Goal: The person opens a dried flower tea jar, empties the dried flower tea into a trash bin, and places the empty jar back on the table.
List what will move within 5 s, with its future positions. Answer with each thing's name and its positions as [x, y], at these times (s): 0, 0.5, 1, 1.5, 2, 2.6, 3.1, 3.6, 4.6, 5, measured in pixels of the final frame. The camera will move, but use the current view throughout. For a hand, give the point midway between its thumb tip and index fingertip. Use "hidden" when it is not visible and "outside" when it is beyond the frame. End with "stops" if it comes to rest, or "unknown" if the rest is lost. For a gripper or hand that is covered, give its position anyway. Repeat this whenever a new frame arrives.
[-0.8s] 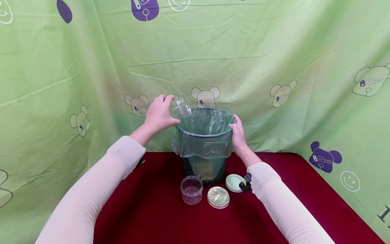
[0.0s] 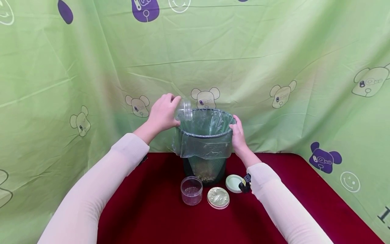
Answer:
tall clear plastic jar: [177, 110] [180, 110] [182, 111] [184, 110] [185, 109] [187, 109] [188, 109] [189, 108] [191, 108] [193, 108]
left hand: [183, 111] [186, 111] [186, 111] [187, 108] [189, 107] [191, 106] [194, 105] [195, 106] [200, 106] [202, 109]

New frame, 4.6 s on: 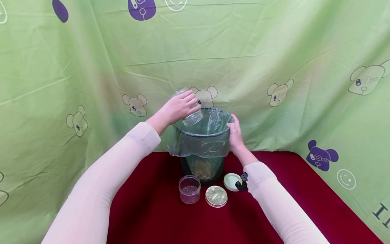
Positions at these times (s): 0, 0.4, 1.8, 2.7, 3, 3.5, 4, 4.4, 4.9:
tall clear plastic jar: [188, 107] [190, 108] [193, 108] [195, 110] [195, 111] [191, 107] [187, 103] [185, 102] [179, 101]
left hand: [197, 105] [200, 108] [206, 112] [207, 116] [206, 116] [202, 109] [196, 101] [190, 97] [182, 101]

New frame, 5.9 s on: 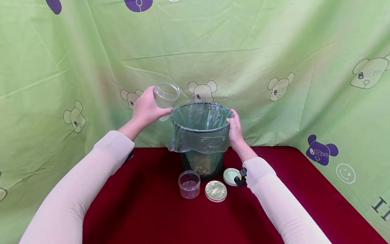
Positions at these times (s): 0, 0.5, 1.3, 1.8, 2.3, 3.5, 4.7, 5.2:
tall clear plastic jar: [165, 101] [158, 110] [157, 126] [159, 135] [162, 145] [166, 163] [169, 167] [168, 167]
left hand: [168, 99] [162, 108] [161, 123] [162, 133] [165, 143] [169, 160] [172, 165] [172, 165]

